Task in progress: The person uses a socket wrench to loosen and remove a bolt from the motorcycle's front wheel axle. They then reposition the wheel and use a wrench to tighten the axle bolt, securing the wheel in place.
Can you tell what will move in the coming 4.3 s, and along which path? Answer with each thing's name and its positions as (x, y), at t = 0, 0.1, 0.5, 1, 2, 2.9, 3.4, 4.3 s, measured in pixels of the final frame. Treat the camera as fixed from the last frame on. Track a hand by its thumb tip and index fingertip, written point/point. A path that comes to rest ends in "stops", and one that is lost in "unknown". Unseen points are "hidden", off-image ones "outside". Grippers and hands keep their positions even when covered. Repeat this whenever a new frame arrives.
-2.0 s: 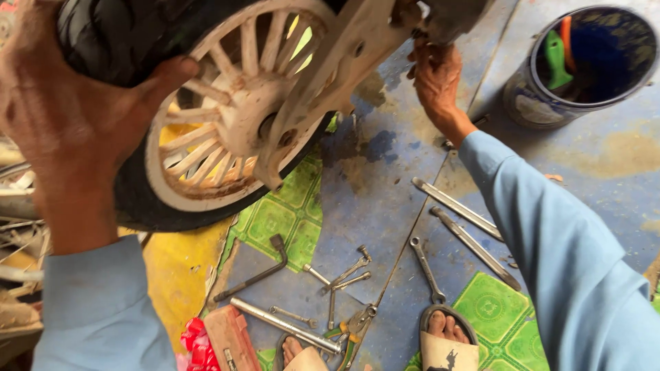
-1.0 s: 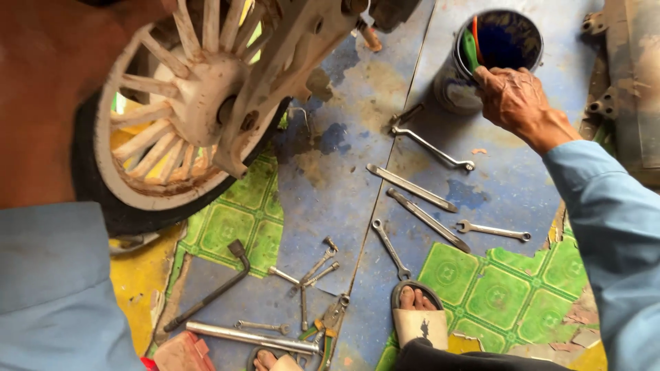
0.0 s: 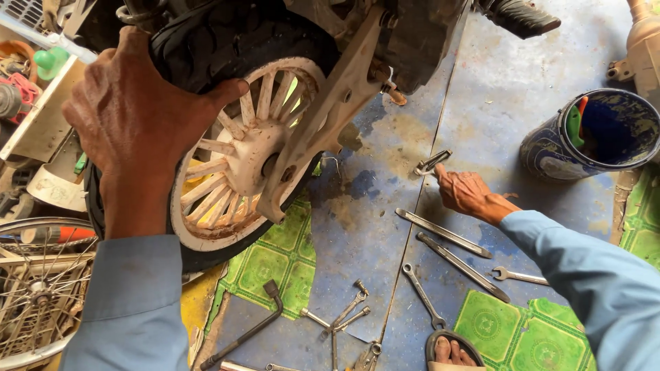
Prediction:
silver offset ring wrench: (454, 181) (455, 181) (407, 149) (390, 131) (366, 130) (384, 124) (384, 131) (368, 130)
left hand: (238, 93)/(153, 44) (237, 93)/(153, 44) (233, 93)/(151, 59) (237, 91)/(150, 56) (240, 90)/(151, 46) (238, 89)/(149, 42) (239, 89)/(148, 33) (238, 90)/(148, 36)
right hand: (439, 188)/(439, 172) (435, 174)/(434, 165) (399, 119)/(400, 125) (386, 107)/(387, 111) (390, 97)/(385, 105) (384, 107)/(386, 100) (388, 102)/(384, 103) (392, 91)/(382, 102)

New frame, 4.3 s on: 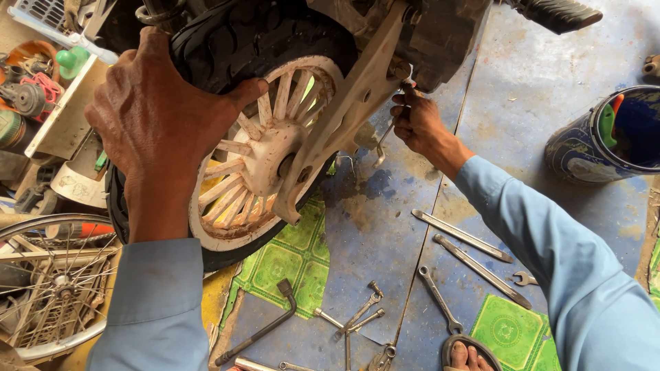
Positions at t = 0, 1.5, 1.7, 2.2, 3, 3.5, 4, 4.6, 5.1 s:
silver offset ring wrench: (390, 130) (404, 124) (391, 129) (385, 133) (405, 134) (406, 129) (407, 123) (406, 137) (407, 125)

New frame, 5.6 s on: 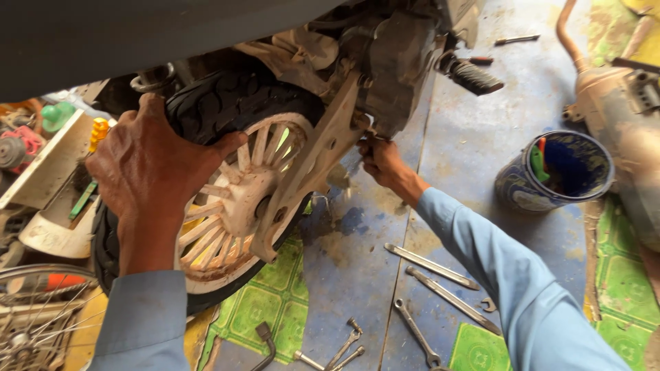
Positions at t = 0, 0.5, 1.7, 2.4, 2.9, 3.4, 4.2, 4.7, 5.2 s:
silver offset ring wrench: (359, 165) (360, 186) (363, 177) (373, 178) (375, 170) (366, 177) (372, 181) (372, 175) (362, 169)

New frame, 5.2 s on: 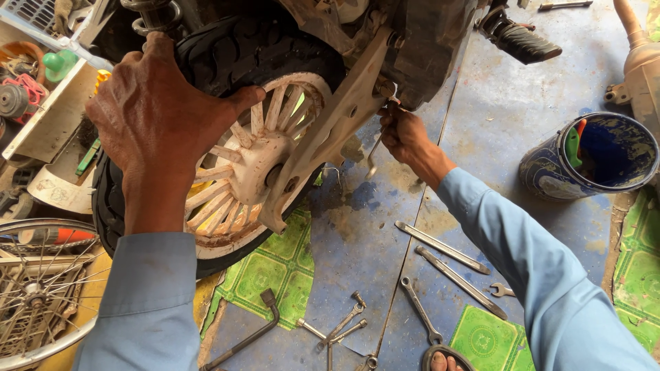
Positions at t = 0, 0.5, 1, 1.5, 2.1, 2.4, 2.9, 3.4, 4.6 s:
silver offset ring wrench: (378, 141) (373, 144) (379, 149) (389, 147) (392, 140) (383, 145) (370, 142) (385, 158) (382, 151)
left hand: (255, 98)/(167, 60) (255, 97)/(164, 54) (253, 96)/(164, 52) (252, 100)/(169, 57) (254, 97)/(167, 52) (253, 99)/(170, 58) (255, 98)/(172, 59) (254, 98)/(177, 48) (252, 98)/(174, 49)
right hand: (395, 104)/(383, 111) (394, 101)/(383, 112) (404, 106)/(390, 112) (392, 110)/(389, 111) (392, 110)/(389, 112) (390, 108)/(383, 111) (397, 103)/(386, 110) (400, 111)/(389, 116) (409, 111)/(393, 122)

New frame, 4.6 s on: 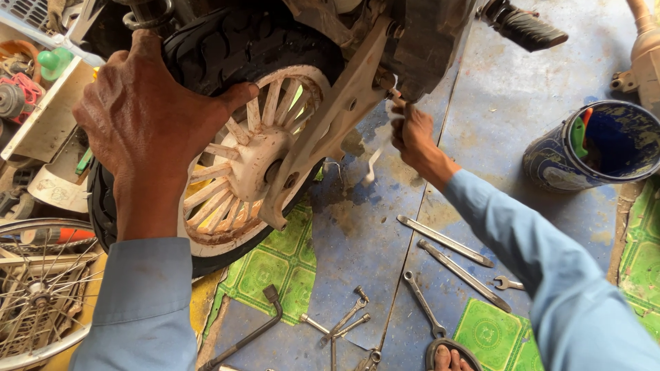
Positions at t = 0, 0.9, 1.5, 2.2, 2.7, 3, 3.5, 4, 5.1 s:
silver offset ring wrench: (382, 145) (337, 233) (337, 233) (337, 233) (337, 233) (337, 233) (331, 243) (410, 154) (390, 126)
left hand: (247, 93)/(163, 44) (246, 96)/(164, 39) (251, 95)/(166, 36) (249, 94)/(161, 52) (249, 92)/(157, 53) (249, 91)/(152, 44) (244, 105)/(157, 57) (319, 164)/(297, 120) (312, 154)/(297, 138)
right hand: (409, 103)/(393, 114) (394, 104)/(396, 99) (392, 96)/(385, 101) (390, 92)/(384, 106) (391, 90)/(385, 99) (381, 112)/(374, 128) (327, 202)/(338, 199) (406, 120)/(403, 114) (390, 110)/(395, 97)

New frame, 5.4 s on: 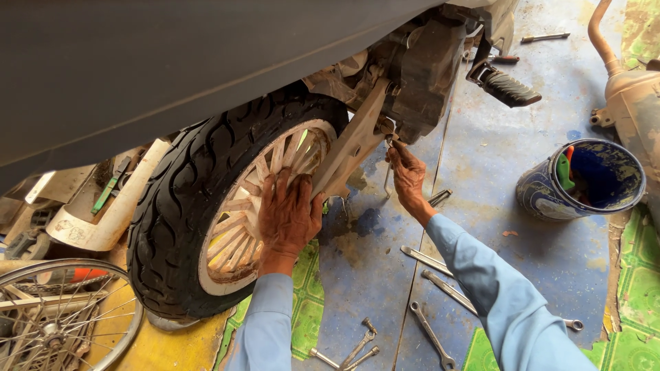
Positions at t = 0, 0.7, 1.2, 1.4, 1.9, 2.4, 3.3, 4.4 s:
silver offset ring wrench: (389, 170) (387, 183) (394, 171) (396, 172) (384, 174) (382, 179) (396, 170) (380, 181)

